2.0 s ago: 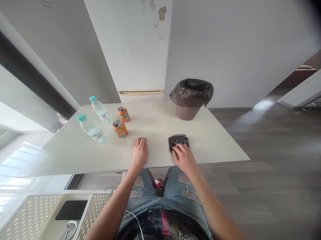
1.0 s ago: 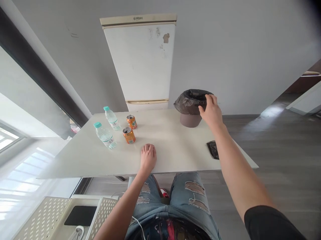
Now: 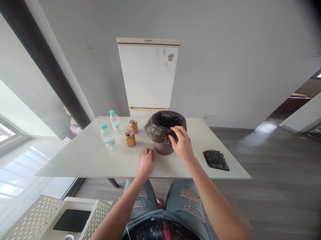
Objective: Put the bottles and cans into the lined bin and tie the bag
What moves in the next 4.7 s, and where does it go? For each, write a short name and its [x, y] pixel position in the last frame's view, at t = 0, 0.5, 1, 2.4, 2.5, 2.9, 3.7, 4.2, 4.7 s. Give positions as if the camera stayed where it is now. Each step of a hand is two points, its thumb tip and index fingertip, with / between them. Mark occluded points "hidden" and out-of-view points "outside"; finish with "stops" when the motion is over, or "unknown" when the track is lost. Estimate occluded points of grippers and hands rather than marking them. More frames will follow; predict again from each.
clear bottle with teal cap: [108, 138] [108, 138] [108, 138] [178, 125] [177, 125] [173, 128] [173, 128] [173, 128] hidden
clear bottle with teal cap: [116, 123] [116, 123] [116, 123] [116, 123] [116, 123] [116, 118] [117, 106] [169, 108] [175, 128]
left hand: [152, 154]/[154, 154] [152, 155]/[154, 154] [123, 141]/[123, 139] [180, 126]/[175, 124] [179, 126]/[173, 128] [127, 103]/[125, 101] [112, 97]/[109, 95] [169, 96]/[170, 91] [179, 119]/[182, 116]
right hand: [172, 135]/[170, 127] [174, 150]/[172, 143] [177, 156]/[175, 157] stops

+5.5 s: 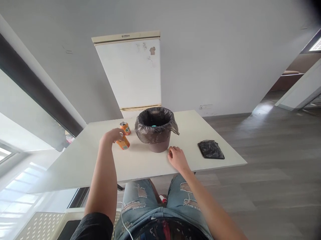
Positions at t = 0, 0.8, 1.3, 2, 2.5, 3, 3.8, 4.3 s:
orange soda can: [123, 142] [155, 117] hidden hidden hidden hidden hidden hidden
orange soda can: [125, 129] [125, 129] [125, 129] [130, 97] [156, 118] [154, 123] stops
left hand: [127, 139]/[125, 135] [154, 119]/[157, 111] [125, 115]/[119, 110] [127, 98]/[120, 92] [156, 119]/[157, 112] [136, 113]/[136, 111] [139, 135]/[139, 140] [124, 128]/[124, 132]
right hand: [172, 153]/[170, 153] [172, 153]/[170, 154] [172, 153]/[170, 154] [172, 153]/[170, 154] [172, 153]/[170, 154] [172, 153]/[170, 154] [171, 153]/[170, 154] [184, 128]/[176, 136]

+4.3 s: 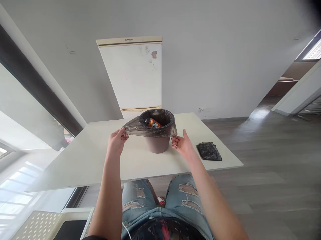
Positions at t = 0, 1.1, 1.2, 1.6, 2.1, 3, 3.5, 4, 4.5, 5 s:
black bin liner: [154, 126] [155, 119] [155, 119] [156, 119] [158, 120] [156, 120] [155, 122] stops
left hand: [126, 128]/[125, 132] [121, 111]/[122, 113] [120, 111]/[121, 114] [116, 112]/[117, 116] [116, 122]/[117, 122] [131, 108]/[133, 109] [135, 109]/[142, 109] [126, 109]/[129, 111] [133, 120]/[140, 118] [129, 109]/[128, 115]
right hand: [183, 130]/[175, 137] [188, 106]/[189, 111] [188, 105]/[188, 111] [194, 105]/[195, 111] [200, 113]/[195, 114] [182, 109]/[182, 109] [175, 109]/[173, 114] [192, 105]/[190, 110] [181, 122]/[174, 113] [187, 105]/[185, 115]

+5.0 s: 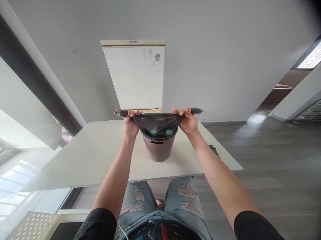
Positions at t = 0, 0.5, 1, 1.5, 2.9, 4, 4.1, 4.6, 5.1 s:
black bin liner: [159, 124] [158, 125] [158, 127] [159, 128] [160, 127] [158, 131] [159, 132] [157, 129] [158, 128]
left hand: [132, 110]/[131, 116] [154, 111]/[153, 116] [161, 118]/[160, 117] [154, 116]/[157, 114] [159, 111]/[158, 117] [160, 125]/[155, 130] [160, 125]/[155, 131] [156, 116]/[155, 116] [146, 117]/[146, 114]
right hand: [190, 107]/[187, 117] [160, 114]/[163, 115] [153, 117]/[158, 113] [161, 121]/[164, 115] [165, 117]/[166, 117] [157, 125]/[160, 125] [157, 125]/[161, 126] [161, 122]/[163, 126] [165, 125]/[167, 125]

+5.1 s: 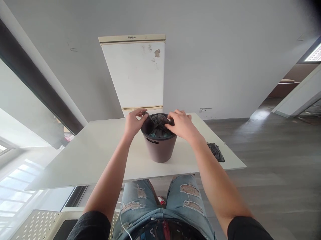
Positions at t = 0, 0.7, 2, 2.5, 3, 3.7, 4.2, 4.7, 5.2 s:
black bin liner: [159, 127] [159, 129] hidden hidden hidden [200, 139] stops
spare black trash bag: [216, 152] [216, 152] [216, 152] [216, 152] [216, 152] [216, 152] [264, 150] [200, 172] [163, 187]
left hand: [146, 115]/[146, 112] [135, 140]/[135, 141] [137, 141]/[138, 143] [137, 141]/[137, 142] [137, 141]/[137, 142] [137, 141]/[137, 143] [137, 140]/[137, 142] [151, 166]/[153, 158] [134, 158]/[132, 157]
right hand: [166, 124]/[168, 123] [159, 125]/[156, 127] unknown

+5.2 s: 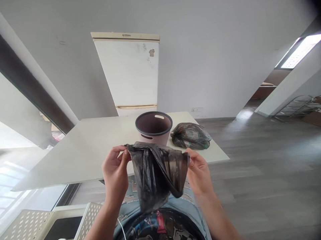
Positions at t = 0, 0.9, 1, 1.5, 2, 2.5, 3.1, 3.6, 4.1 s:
spare black trash bag: [156, 173] [161, 170] [168, 175] [153, 184] [160, 185] [167, 178] [189, 167] [186, 194] [205, 164]
left hand: [130, 151]/[128, 151] [121, 155]/[122, 150] [139, 162]/[140, 156] [148, 165]/[150, 167] [156, 193]/[158, 185] [147, 180]/[152, 184] [155, 176]/[158, 166] [160, 182]/[163, 183] [162, 179]/[168, 177]
right hand: [187, 160]/[186, 162] [185, 155]/[186, 153] [178, 160]/[183, 160] [177, 166]/[182, 170] [185, 174]/[188, 173] [185, 193]/[183, 187] [214, 168]/[219, 152] [204, 194]/[208, 203] unknown

